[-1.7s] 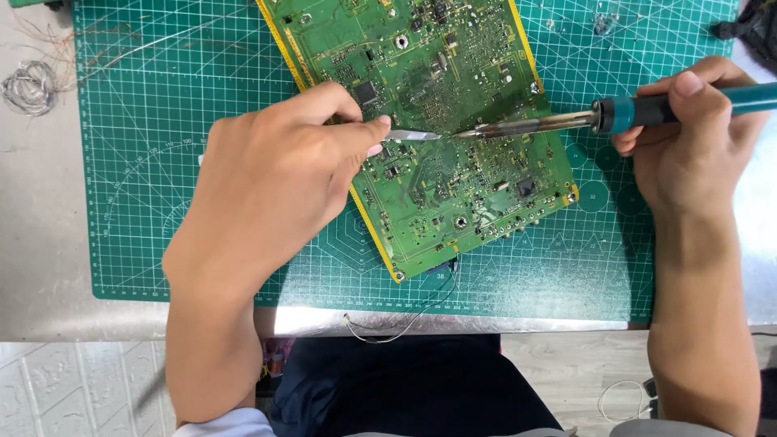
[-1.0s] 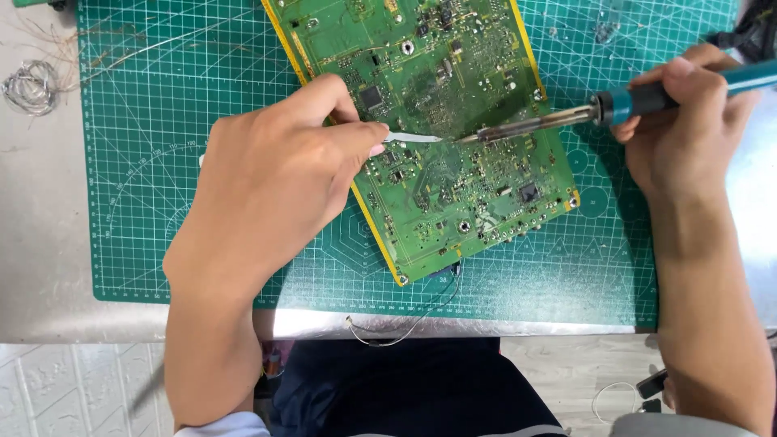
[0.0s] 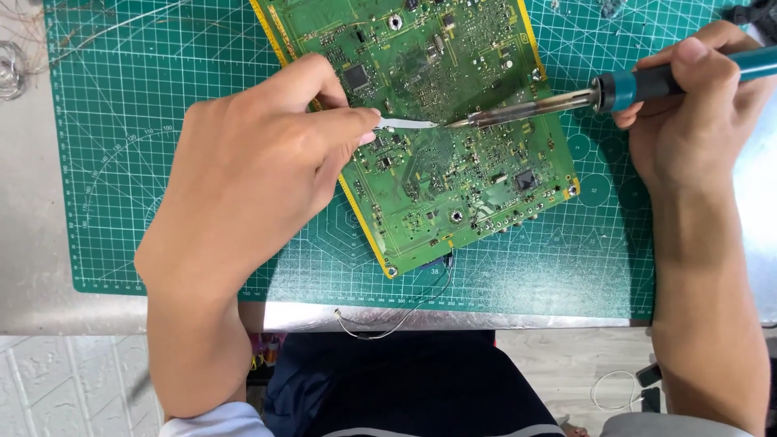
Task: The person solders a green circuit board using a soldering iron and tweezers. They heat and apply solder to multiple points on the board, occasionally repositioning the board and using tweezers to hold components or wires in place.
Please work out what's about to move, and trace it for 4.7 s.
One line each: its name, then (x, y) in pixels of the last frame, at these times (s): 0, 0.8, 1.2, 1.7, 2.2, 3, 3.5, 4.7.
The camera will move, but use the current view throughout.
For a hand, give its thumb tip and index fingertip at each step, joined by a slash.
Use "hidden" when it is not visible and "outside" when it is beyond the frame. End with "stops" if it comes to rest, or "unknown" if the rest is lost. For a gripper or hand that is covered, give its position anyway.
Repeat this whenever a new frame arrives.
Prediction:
teal-handled soldering iron: (613, 92) (616, 68) (614, 64) (613, 65) (615, 60) (628, 45) (613, 53) (618, 49)
left hand: (348, 120)/(364, 137) (348, 119)/(352, 152) (347, 115)/(341, 154) (348, 120)/(352, 148) (346, 123)/(355, 149) (347, 122)/(356, 145) (348, 120)/(351, 148) (351, 123)/(354, 151)
right hand: (684, 49)/(666, 72) (683, 20)/(647, 48) (685, 8)/(645, 45) (688, 15)/(645, 51) (693, 13)/(653, 42) (705, 0)/(655, 37) (697, 4)/(647, 38) outside/(648, 30)

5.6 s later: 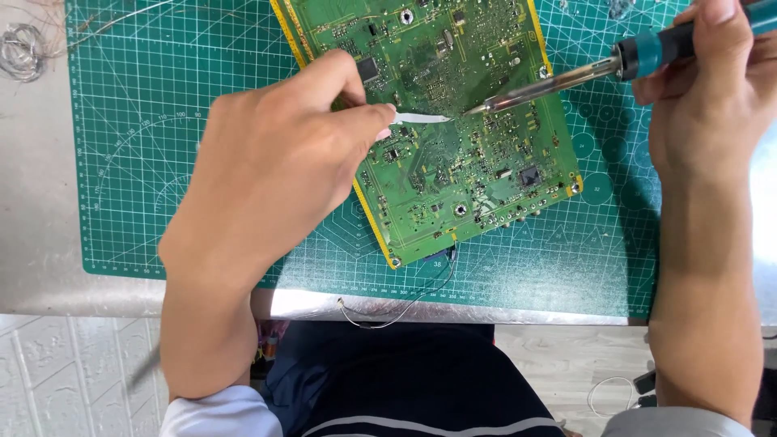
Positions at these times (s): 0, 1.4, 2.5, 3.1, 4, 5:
teal-handled soldering iron: (637, 56) (642, 69) (632, 81) (617, 93) (618, 95) (703, 46)
left hand: (368, 114)/(371, 130) (349, 117)/(358, 140) (361, 117)/(371, 129) (363, 116)/(363, 136) (350, 118)/(353, 149) (357, 131)/(363, 158)
right hand: (718, 6)/(677, 30) (729, 14)/(688, 44) (720, 30)/(667, 65) (702, 43)/(674, 54) (702, 40)/(674, 55) outside/(758, 26)

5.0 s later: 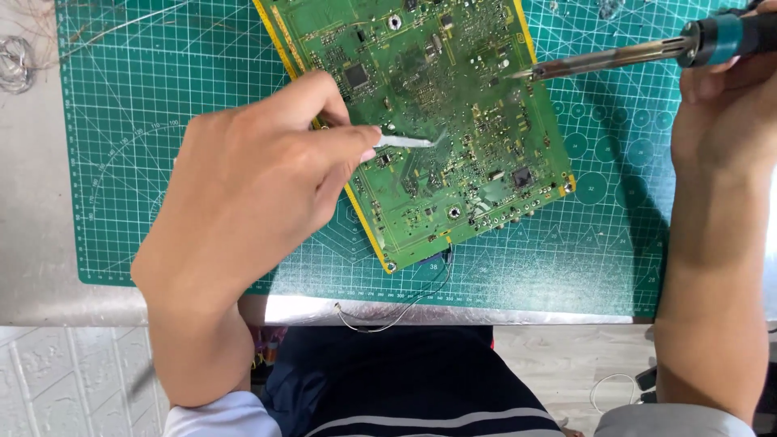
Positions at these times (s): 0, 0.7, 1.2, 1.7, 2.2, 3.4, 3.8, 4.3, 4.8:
teal-handled soldering iron: (692, 45) (678, 49) (636, 81) (607, 85) (607, 83) (604, 80) (601, 85) (603, 77) (603, 76)
left hand: (348, 138)/(354, 164) (363, 147)/(365, 166) (352, 141)/(358, 160) (347, 132)/(352, 152) (349, 134)/(354, 149) (353, 133)/(357, 149) (353, 131)/(357, 150) (357, 132)/(360, 148) (363, 143)/(366, 158)
right hand: outside/(746, 24) outside/(726, 27) (710, 29)/(694, 45) (652, 38)/(628, 58) (654, 34)/(635, 56) (657, 36)/(624, 56) (651, 43)/(619, 59) (655, 38)/(622, 55) (655, 36)/(625, 56)

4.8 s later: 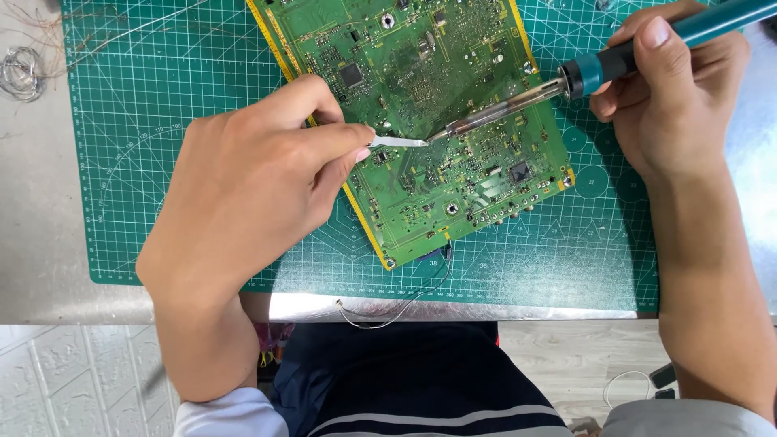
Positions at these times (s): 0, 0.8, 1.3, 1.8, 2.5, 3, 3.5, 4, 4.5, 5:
metal tweezers: (328, 142) (329, 141) (323, 135) (370, 148) (401, 170) (403, 168) (400, 167) (395, 169) stops
left hand: (356, 142)/(360, 157) (355, 140)/(357, 163) (340, 135)/(358, 146) (379, 137)/(419, 157) (396, 159)/(440, 177) (408, 153)/(440, 170) (397, 153)/(436, 173) (388, 157)/(431, 177) (388, 159)/(432, 176) (386, 152)/(431, 172)
right hand: (649, 27)/(621, 48) (645, 25)/(617, 43) (651, 20)/(613, 44) (670, 8)/(644, 50) (655, 27)/(654, 71) (646, 34)/(659, 71) (694, 27)/(645, 50) (691, 25)/(632, 34) (639, 34)/(620, 48) (671, 30)/(632, 38)

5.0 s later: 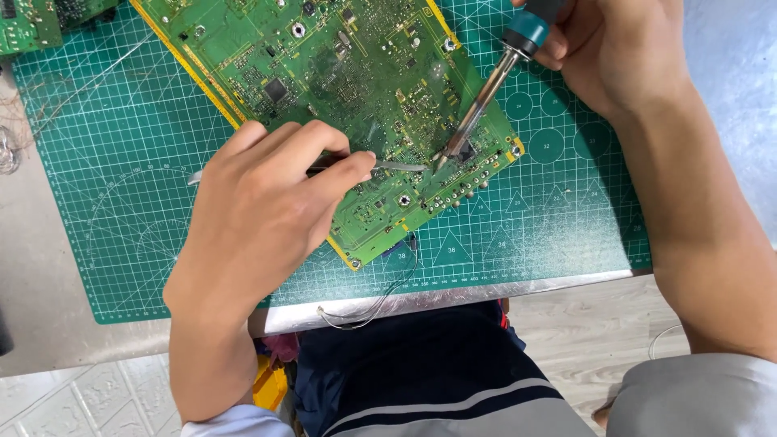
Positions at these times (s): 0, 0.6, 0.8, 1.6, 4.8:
right hand: outside outside/(552, 6) outside/(563, 2) outside unknown

